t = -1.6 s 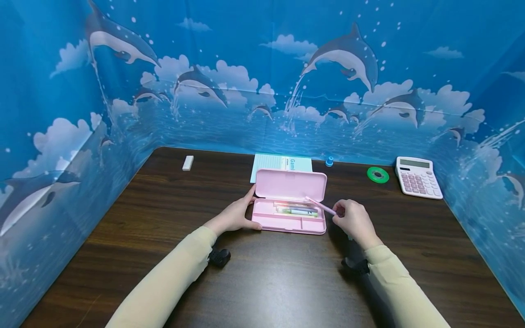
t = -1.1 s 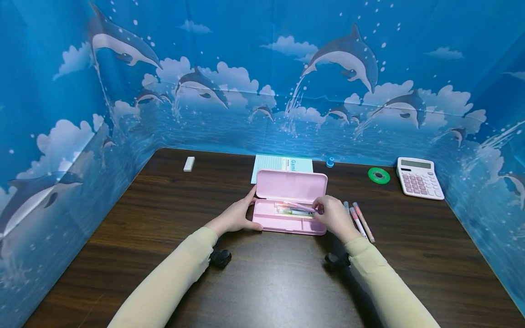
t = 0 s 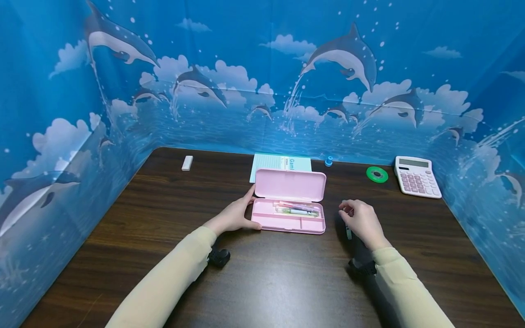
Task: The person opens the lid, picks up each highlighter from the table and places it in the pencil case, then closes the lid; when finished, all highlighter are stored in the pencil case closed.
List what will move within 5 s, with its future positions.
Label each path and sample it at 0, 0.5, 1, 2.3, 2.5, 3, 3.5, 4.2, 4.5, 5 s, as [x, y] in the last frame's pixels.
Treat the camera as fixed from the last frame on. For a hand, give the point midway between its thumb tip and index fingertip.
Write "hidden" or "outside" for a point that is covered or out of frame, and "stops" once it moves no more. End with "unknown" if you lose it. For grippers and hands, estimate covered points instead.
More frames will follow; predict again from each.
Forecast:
pink and orange highlighter: [362, 220] [362, 220] [362, 220] [358, 211] [349, 209] [322, 212] [295, 215] [274, 217] [276, 220] [278, 222]
right hand: [335, 211] [355, 217] [360, 225] [359, 218] [351, 216] [325, 218] [296, 219] [277, 218] [281, 218] [301, 215]

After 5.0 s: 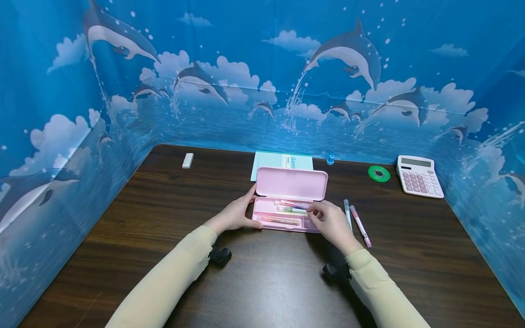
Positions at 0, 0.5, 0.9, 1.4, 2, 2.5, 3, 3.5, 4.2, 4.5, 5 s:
pink and purple highlighter: [360, 226] [360, 226] [360, 226] [362, 226] [362, 225] [360, 220] [342, 216] [323, 217] [291, 217] [284, 217] [281, 219]
right hand: [303, 215] [331, 216] [351, 220] [356, 226] [359, 230] [359, 226] [343, 222] [323, 220] [291, 221] [283, 219] [284, 216]

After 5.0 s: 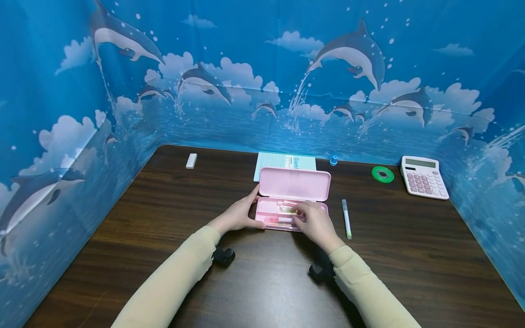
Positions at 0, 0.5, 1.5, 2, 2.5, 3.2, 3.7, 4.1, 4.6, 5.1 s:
gray and green highlighter: [346, 219] [346, 219] [346, 219] [346, 219] [347, 219] [348, 218] [343, 217] [332, 215] [316, 217] [300, 216]
right hand: [287, 217] [293, 218] [323, 217] [342, 220] [342, 224] [350, 229] [347, 226] [338, 222] [320, 222] [303, 221]

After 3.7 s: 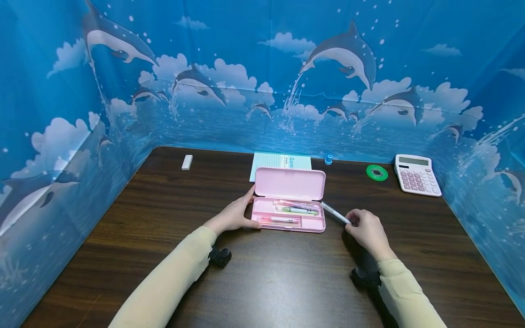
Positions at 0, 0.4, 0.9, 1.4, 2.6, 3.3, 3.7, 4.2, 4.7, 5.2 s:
gray and green highlighter: [337, 215] [326, 214] [311, 215] [296, 215] [282, 220] stops
right hand: [342, 224] [332, 221] [315, 221] [299, 220] [294, 214] [318, 205] [317, 204] [316, 204] [319, 203] [322, 199]

